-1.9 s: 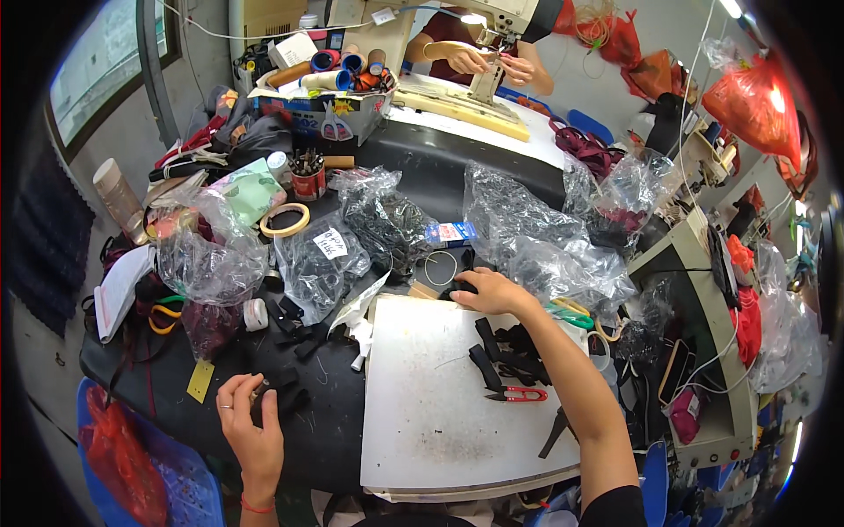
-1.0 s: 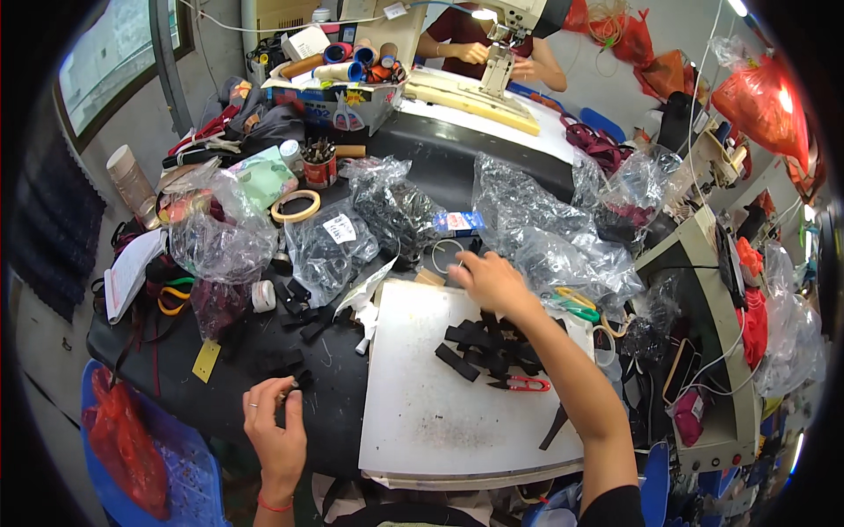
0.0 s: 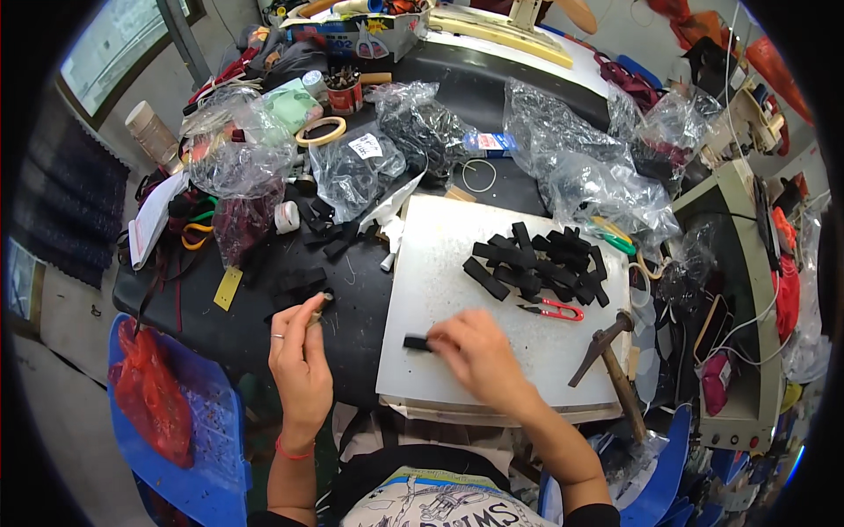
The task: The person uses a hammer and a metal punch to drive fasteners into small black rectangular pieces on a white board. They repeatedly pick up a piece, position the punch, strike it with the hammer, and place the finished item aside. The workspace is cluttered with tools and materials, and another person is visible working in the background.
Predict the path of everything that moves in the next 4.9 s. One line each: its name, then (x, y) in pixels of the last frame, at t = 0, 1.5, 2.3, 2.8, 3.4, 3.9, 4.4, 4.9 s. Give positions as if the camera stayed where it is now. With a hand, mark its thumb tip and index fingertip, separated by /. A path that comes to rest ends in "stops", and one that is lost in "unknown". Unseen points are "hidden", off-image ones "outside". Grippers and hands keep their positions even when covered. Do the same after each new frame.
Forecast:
hammer with wooden handle: (615, 369) (529, 314) (594, 312) (553, 358) (550, 355) (517, 337) (603, 269) (512, 335)
metal punch: (322, 304) hidden (453, 331) (466, 278) (441, 294) (413, 286) (439, 290) (419, 280)
black rectangular strip: (485, 278) (485, 278) (485, 278) (485, 278) (446, 323) (436, 324) stops
left hand: (313, 325)/(315, 301) (451, 343)/(450, 330) (443, 350)/(447, 332) (458, 299)/(470, 282) (432, 306)/(432, 294) (424, 297)/(427, 287) (439, 308)/(440, 296) (431, 298)/(427, 290)
right hand: (435, 345)/(435, 334) (544, 331)/(568, 337) (582, 343)/(585, 326) (537, 369)/(549, 361) (537, 370)/(546, 372) (499, 352)/(510, 338) (589, 301)/(588, 298) (498, 347)/(522, 336)

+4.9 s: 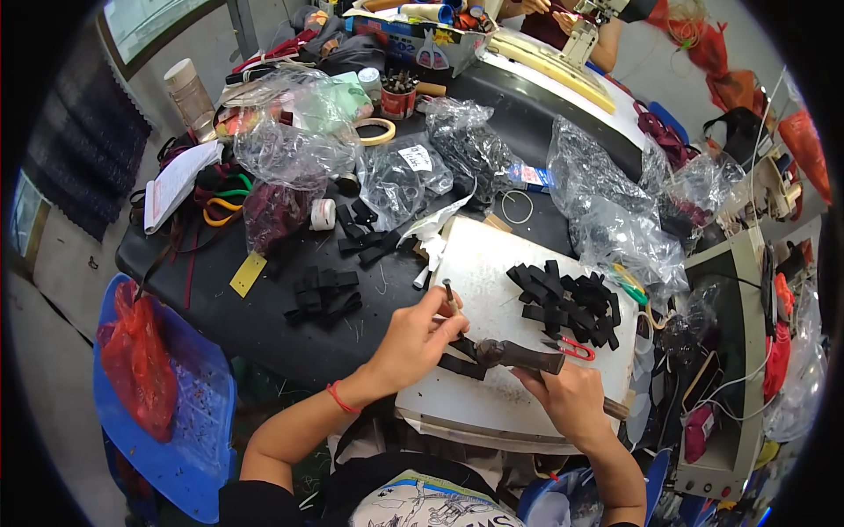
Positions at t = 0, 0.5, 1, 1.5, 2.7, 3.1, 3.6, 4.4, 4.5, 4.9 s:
hammer with wooden handle: (530, 365) (567, 341) (584, 354) (588, 404) (600, 410) (589, 406) (624, 397) (710, 384) (549, 367) (521, 393)
metal punch: (451, 300) (462, 317) (449, 286) (408, 325) (454, 376) (398, 342) (432, 348) (487, 364) (472, 355) (448, 342)
black rectangular strip: (462, 368) (462, 368) (462, 368) (405, 333) hidden hidden hidden hidden hidden hidden
black rectangular strip: (464, 347) (464, 347) (464, 347) (407, 327) hidden hidden hidden hidden hidden hidden
left hand: (461, 319)/(457, 311) (462, 338)/(464, 326) (460, 323)/(465, 306) (400, 342)/(397, 324) (449, 382)/(459, 363) (399, 348)/(410, 327) (443, 356)/(445, 349) (467, 375)/(469, 365) (467, 376)/(466, 366) (453, 357)/(453, 352)
right hand: (515, 375)/(538, 367) (552, 358)/(567, 348) (571, 372)/(590, 365) (561, 385)/(575, 363) (485, 359)/(481, 335) (597, 403)/(609, 383) (608, 412)/(614, 406) (653, 380)/(636, 386) (574, 379)/(595, 377) (513, 409)/(537, 403)

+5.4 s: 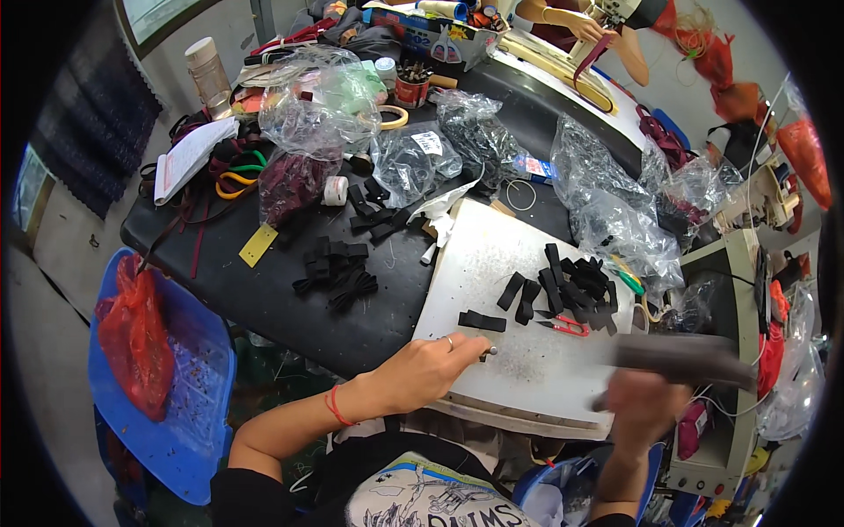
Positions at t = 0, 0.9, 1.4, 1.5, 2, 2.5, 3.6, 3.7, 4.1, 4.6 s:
hammer with wooden handle: (666, 369) (544, 343) (580, 302) (554, 317) (547, 327) (592, 299) (590, 354) (580, 340) (552, 319) (578, 300)
metal punch: (489, 349) (467, 287) (498, 312) (494, 303) (479, 298) (474, 274) (478, 262) (482, 251) (472, 269) (493, 278)
black rectangular strip: (510, 291) (510, 291) (510, 291) (510, 291) (510, 291) (510, 291) (494, 257) stops
left hand: (463, 361)/(475, 344) (475, 304)/(475, 294) (482, 327)/(489, 310) (481, 318)/(484, 300) (480, 314)/(479, 304) (481, 297)/(479, 289) (476, 281)/(484, 267) (470, 264)/(483, 252) (483, 281)/(483, 270) (490, 293)/(492, 285)
right hand: (595, 364)/(592, 372) (527, 359)/(552, 357) (554, 323)/(582, 323) (539, 340)/(567, 339) (538, 348)/(559, 342) (567, 324)/(583, 314) (560, 371)/(572, 358) (549, 360)/(564, 342) (531, 345)/(548, 336) (566, 331)/(575, 318)

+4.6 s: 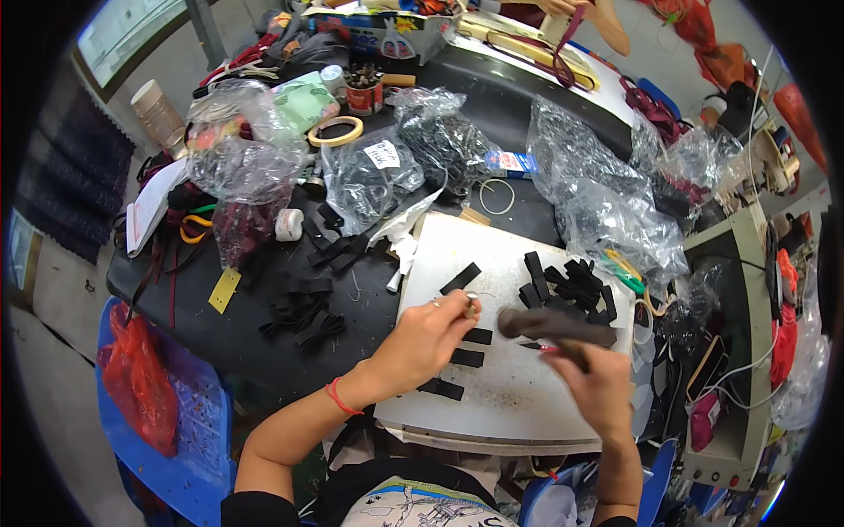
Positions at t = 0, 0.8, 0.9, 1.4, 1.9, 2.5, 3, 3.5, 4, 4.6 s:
hammer with wooden handle: (563, 337) (528, 349) (529, 349) (584, 315) (619, 381) (616, 393) stops
metal punch: (471, 302) (463, 295) (467, 301) (481, 288) (399, 301) (311, 313) (319, 305) (407, 309) (485, 310) (450, 342)
black rectangular strip: (442, 389) (442, 389) (442, 389) (442, 389) (468, 389) hidden hidden hidden hidden hidden
black rectangular strip: (466, 357) (466, 357) (466, 357) (466, 357) (468, 376) hidden hidden hidden hidden hidden
black rectangular strip: (477, 336) (477, 336) (477, 336) (477, 336) (462, 362) hidden hidden hidden hidden hidden
black rectangular strip: hidden hidden hidden hidden (536, 315) (536, 315) (536, 315) (536, 315) (528, 320) (493, 361)
red thread snips: (543, 348) (543, 348) (543, 348) (543, 348) (543, 348) (543, 348) (559, 355) stops
left hand: (469, 319)/(471, 310) (469, 313)/(467, 302) (471, 318)/(471, 306) (473, 318)/(478, 301) (471, 389)/(476, 353) (319, 310)/(307, 287) (330, 301)/(323, 287) (462, 304)/(504, 297) (477, 309)/(486, 303) (440, 344)/(452, 334)
right hand: (557, 357)/(567, 341) (519, 366)/(544, 362) (521, 366)/(545, 361) (574, 337)/(589, 339) (610, 388)/(620, 380) (497, 347)/(496, 327) (551, 300)/(562, 283) (601, 274)/(598, 261) (515, 400)/(515, 386) (503, 387)/(509, 377)

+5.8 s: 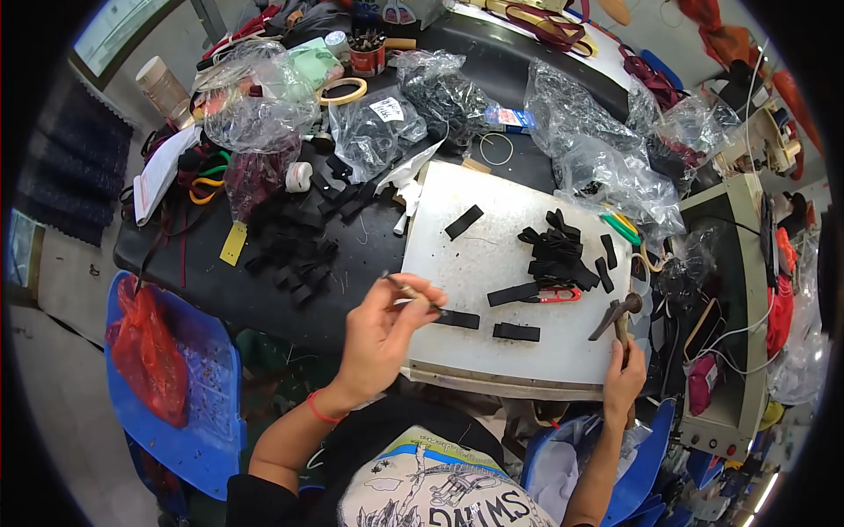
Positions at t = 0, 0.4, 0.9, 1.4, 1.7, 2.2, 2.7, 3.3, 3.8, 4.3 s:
hammer with wooden handle: (621, 329) (616, 342) (699, 361) (518, 338) (516, 340) (677, 346) (574, 364) (659, 348) (570, 348) (639, 353)
metal punch: (410, 292) (433, 286) (483, 311) (449, 296) (443, 286) (477, 322) (505, 298) (536, 325) (513, 307) (530, 332)
left hand: (422, 304)/(427, 288) (445, 299)/(446, 288) (466, 322)/(471, 304) (455, 306)/(449, 293) (449, 304)/(447, 291) (461, 329)/(466, 314) (510, 315)/(512, 297) (514, 335)/(526, 319) (514, 318)/(513, 303) (514, 340)/(524, 325)
right hand: (619, 345)/(627, 339) (606, 360)/(608, 353) (613, 372)/(613, 355) (509, 357)/(541, 359) (507, 359)/(538, 359) (613, 366)/(612, 350) (561, 378)/(586, 383) (625, 372)/(631, 368) (557, 367)/(585, 372) (610, 366)/(620, 362)

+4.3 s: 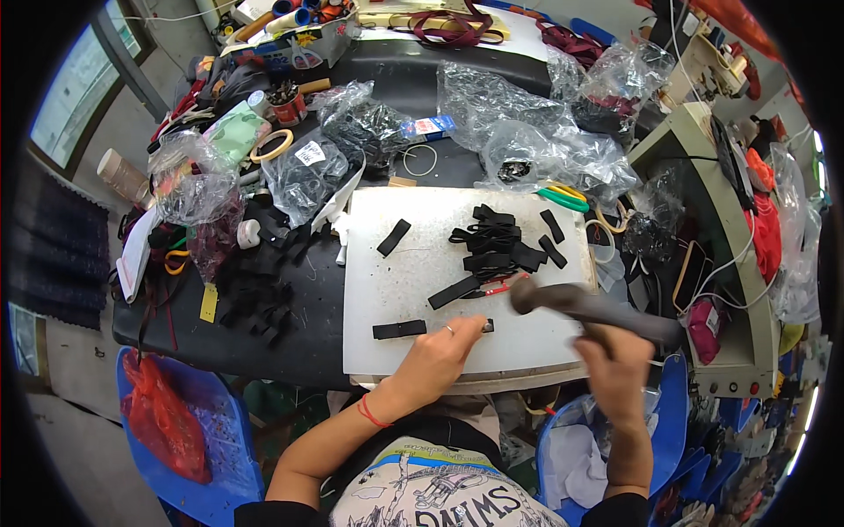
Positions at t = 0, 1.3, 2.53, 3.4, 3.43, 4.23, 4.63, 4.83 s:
hammer with wooden handle: (593, 320) (482, 313) (472, 297) (572, 305) (577, 308) (574, 316) stops
metal punch: (485, 325) (371, 271) (387, 279) (402, 285) (402, 287) (406, 333) (269, 300) (394, 279)
black rectangular strip: (454, 291) (454, 291) (454, 291) (454, 291) (454, 291) (404, 337) hidden hidden
black rectangular strip: (487, 327) (487, 327) (487, 327) (487, 327) (487, 327) (459, 315) (308, 322) hidden
left hand: (472, 337)/(477, 320) (380, 281)/(379, 265) (395, 286)/(395, 279) (405, 312)/(397, 286) (408, 321)/(400, 293) (405, 346)/(401, 328) (279, 310)/(272, 275) (400, 288)/(403, 252)
right hand: (568, 341)/(581, 334) (476, 333)/(504, 326) (471, 320)/(504, 310) (561, 321)/(577, 308) (568, 324)/(584, 312) (447, 334)/(453, 309) (357, 340)/(354, 310) (477, 307)/(482, 282)

